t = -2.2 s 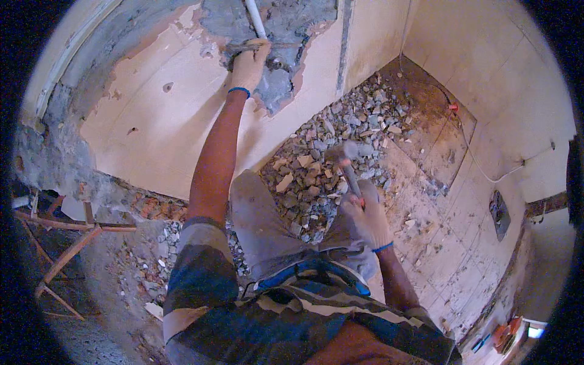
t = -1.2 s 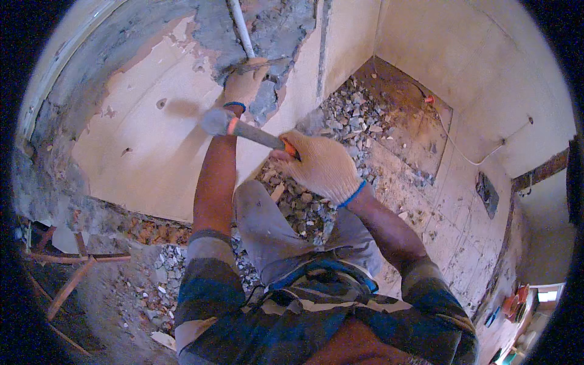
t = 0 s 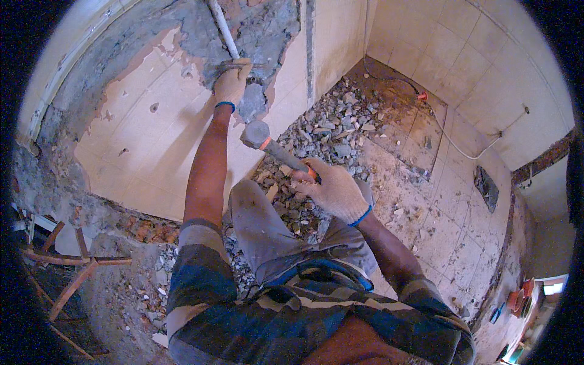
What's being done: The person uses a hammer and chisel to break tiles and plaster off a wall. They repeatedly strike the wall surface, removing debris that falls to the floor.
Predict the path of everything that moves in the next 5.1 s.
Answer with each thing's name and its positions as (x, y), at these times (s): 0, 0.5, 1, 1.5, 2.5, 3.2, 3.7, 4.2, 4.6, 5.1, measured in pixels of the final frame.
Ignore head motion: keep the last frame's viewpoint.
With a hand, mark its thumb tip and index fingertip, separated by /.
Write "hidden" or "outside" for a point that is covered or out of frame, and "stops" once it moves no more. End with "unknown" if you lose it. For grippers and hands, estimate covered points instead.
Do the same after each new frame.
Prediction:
club hammer with grey and orange handle: (276, 151) (275, 145) (149, 127) (165, 127) (224, 82) (236, 86) (370, 194) (350, 187) (319, 10) (289, 17)
steel chisel: (241, 66) (244, 59) (237, 62) (242, 62) (254, 61) (237, 63) (253, 44) (260, 36) (265, 30) (269, 29)
left hand: (249, 64)/(247, 62) (249, 60)/(247, 56) (250, 63)/(247, 61) (252, 63)/(249, 60) (256, 71)/(253, 66) (251, 62)/(251, 58) (264, 53)/(256, 52) (260, 44)/(267, 40) (267, 40)/(265, 39) (273, 36)/(268, 32)
right hand: (298, 186)/(307, 171) (292, 181)/(301, 164) (207, 142)/(219, 107) (210, 136)/(219, 115) (235, 111)/(248, 95) (259, 116)/(275, 110) (360, 218)/(363, 223) (347, 217)/(353, 210) (295, 73)/(318, 50) (295, 47)/(311, 40)

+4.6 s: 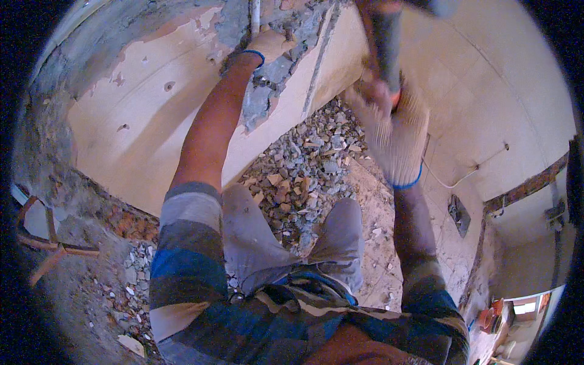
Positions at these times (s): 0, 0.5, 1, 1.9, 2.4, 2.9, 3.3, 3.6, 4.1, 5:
club hammer with grey and orange handle: (385, 41) (331, 32) (305, 27) (329, 30) (373, 12) (327, 16) (309, 34) (316, 37) (315, 30) (303, 38)
right hand: (349, 89)/(370, 74) (331, 62)/(344, 59) (318, 53)/(335, 46) (331, 58)/(343, 59) (336, 19)/(350, 12) (322, 46)/(339, 43) (317, 59)/(330, 55) (327, 69)/(341, 67) (319, 51)/(334, 47) (319, 64)/(333, 61)

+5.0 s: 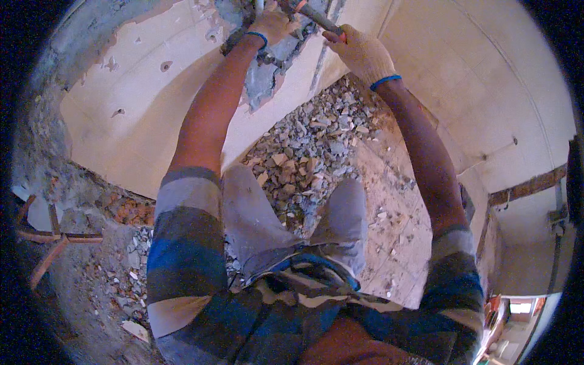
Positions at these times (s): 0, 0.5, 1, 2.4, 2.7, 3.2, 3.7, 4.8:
club hammer with grey and orange handle: (311, 14) outside (331, 36) (343, 196) (343, 197) (345, 198) (344, 195) (312, 7)
steel chisel: (292, 19) (293, 18) (292, 19) (275, 18) (276, 16) (280, 16) (280, 17) (291, 9)
left hand: (291, 27)/(296, 22) (293, 30)/(288, 23) (292, 25)/(289, 23) (286, 20)/(264, 22) (287, 15)/(266, 17) (290, 10)/(267, 17) (293, 14)/(271, 18) (305, 16)/(293, 14)
right hand: (328, 41)/(343, 38) (331, 13)/(351, 15) (343, 70)/(359, 75) (340, 216)/(340, 220) (340, 216)/(341, 220) (342, 216)/(341, 220) (342, 215)/(343, 216) (316, 30)/(334, 29)

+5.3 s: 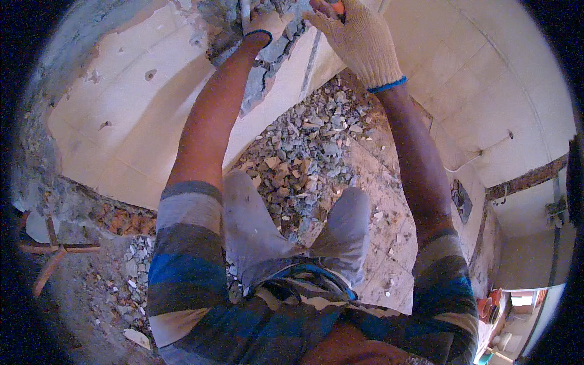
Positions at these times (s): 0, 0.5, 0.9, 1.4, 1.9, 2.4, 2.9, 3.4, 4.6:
club hammer with grey and orange handle: (335, 5) (304, 13) (315, 8) (349, 124) (350, 196) (345, 194) (343, 192) (343, 193) (348, 196)
steel chisel: (277, 11) (277, 12) (276, 13) (272, 18) (268, 22) (268, 22) (267, 25) (269, 26) (273, 28)
left hand: (291, 16)/(275, 13) (288, 17)/(272, 9) (285, 16)/(267, 18) (286, 18)/(266, 20) (279, 20)/(256, 23) (278, 17)/(255, 25) (278, 20)/(252, 28) (282, 27)/(258, 31) (284, 23)/(263, 26)
right hand: (315, 19)/(337, 17) (313, 45)/(334, 47) (304, 23)/(322, 20) (347, 153)/(354, 154) (348, 216)/(349, 217) (344, 214)/(345, 215) (343, 212)/(343, 212) (341, 211)/(342, 214) (346, 214)/(347, 213)

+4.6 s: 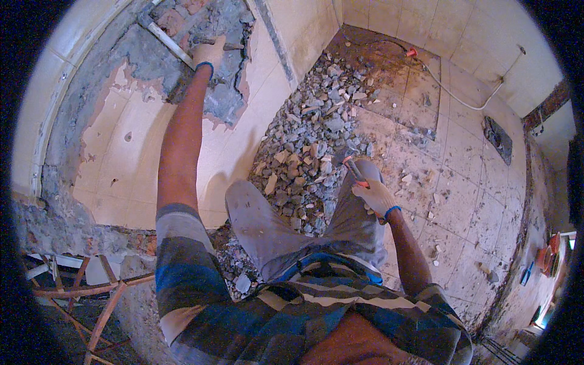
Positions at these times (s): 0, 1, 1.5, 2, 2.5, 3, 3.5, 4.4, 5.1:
steel chisel: (221, 44) (210, 52) (238, 49) (221, 55) (268, 64) (228, 45) (219, 52) (227, 49) (220, 48)
left hand: (225, 35)/(213, 46) (210, 48)/(208, 52) (251, 46)/(241, 49) (234, 51)/(230, 61) (264, 66)/(262, 61) (240, 46)/(229, 50) (224, 47)/(216, 58) (233, 48)/(222, 58) (226, 44)/(216, 52)

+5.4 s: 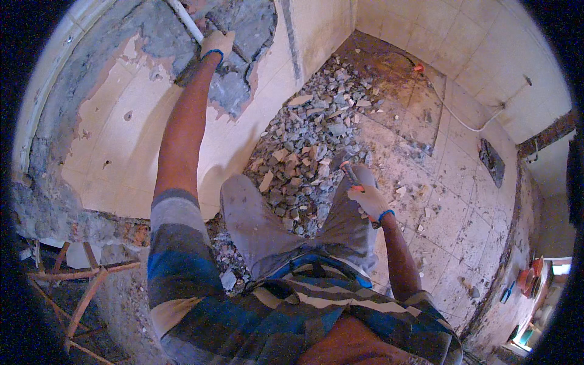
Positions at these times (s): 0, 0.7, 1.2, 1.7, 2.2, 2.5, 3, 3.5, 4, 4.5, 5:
club hammer with grey and orange handle: (350, 173) (352, 174) (352, 174) (352, 174) (351, 174) (350, 173) (346, 172) (329, 99) (253, 31) (285, 7) (277, 36)
steel chisel: (228, 39) (237, 37) (258, 40) (252, 38) (261, 38) (244, 42) (248, 42) (250, 35) (254, 37) (257, 37) (259, 35)
left hand: (233, 33)/(221, 37) (245, 37)/(232, 41) (266, 42)/(253, 46) (259, 41)/(249, 46) (266, 42)/(257, 46) (251, 39)/(243, 47) (254, 44)/(246, 52) (257, 45)/(251, 48) (260, 43)/(252, 47) (262, 46)/(256, 47) (262, 46)/(256, 45)
right hand: (350, 193)/(354, 189) (352, 194)/(356, 191) (352, 195)/(354, 193) (353, 195)/(356, 194) (352, 194)/(357, 194) (350, 193)/(354, 191) (346, 191)/(352, 192) (328, 133)/(337, 138) (258, 57)/(275, 53) (262, 34)/(281, 27) (277, 66)/(290, 66)

